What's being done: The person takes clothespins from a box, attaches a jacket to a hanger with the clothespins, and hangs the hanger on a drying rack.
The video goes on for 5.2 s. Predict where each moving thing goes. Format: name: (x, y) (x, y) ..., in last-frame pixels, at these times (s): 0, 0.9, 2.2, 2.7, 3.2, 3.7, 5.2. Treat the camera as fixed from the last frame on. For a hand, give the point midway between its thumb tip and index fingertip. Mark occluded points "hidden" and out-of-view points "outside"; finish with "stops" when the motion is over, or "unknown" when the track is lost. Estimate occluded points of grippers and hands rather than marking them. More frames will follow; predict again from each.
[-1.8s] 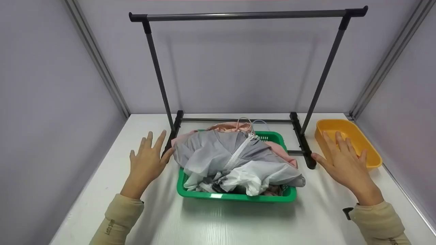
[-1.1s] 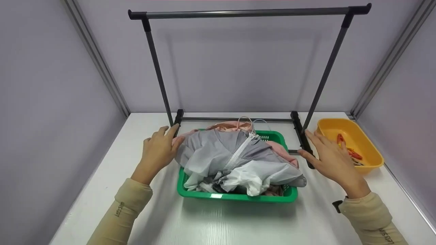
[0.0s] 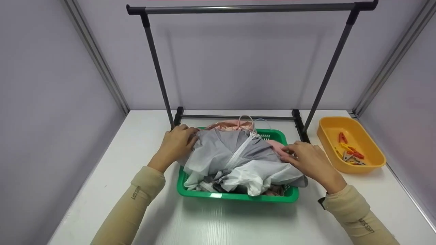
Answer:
left hand: (197, 135) (197, 138) (195, 137) (193, 135) (192, 134) (191, 133) (184, 125)
right hand: (281, 155) (281, 158) (279, 161) (279, 160) (280, 159) (280, 158) (282, 144)

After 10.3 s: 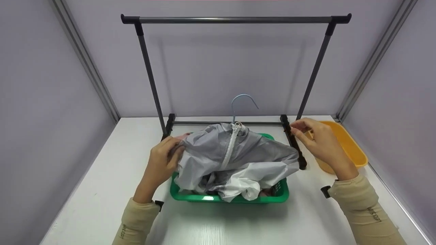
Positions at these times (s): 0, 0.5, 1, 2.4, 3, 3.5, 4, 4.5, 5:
grey clothespin: (332, 159) (332, 159) (332, 159) (332, 159) hidden hidden hidden (335, 155) (337, 149)
right hand: (291, 129) (312, 118) (326, 122) (334, 156) (332, 159) (332, 158) (334, 153) (335, 151) (334, 147)

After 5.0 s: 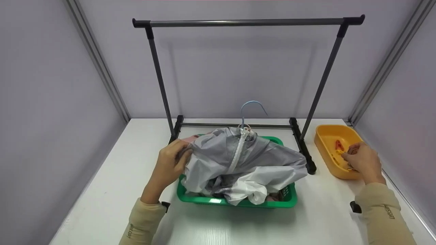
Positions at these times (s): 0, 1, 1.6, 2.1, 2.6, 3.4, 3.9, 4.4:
grey clothespin: (349, 156) (347, 136) (336, 130) (328, 126) (319, 122) (292, 123) (275, 127) (251, 132)
right hand: (346, 153) (340, 138) (334, 129) (328, 125) (320, 122) (294, 124) (277, 129) (257, 136)

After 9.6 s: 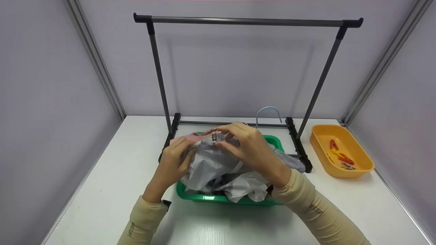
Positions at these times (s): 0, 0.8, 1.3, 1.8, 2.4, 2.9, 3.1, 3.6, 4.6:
right hand: (215, 137) (237, 135) (262, 131) (281, 127) (297, 123) (315, 118) (323, 120) (340, 131) (344, 163)

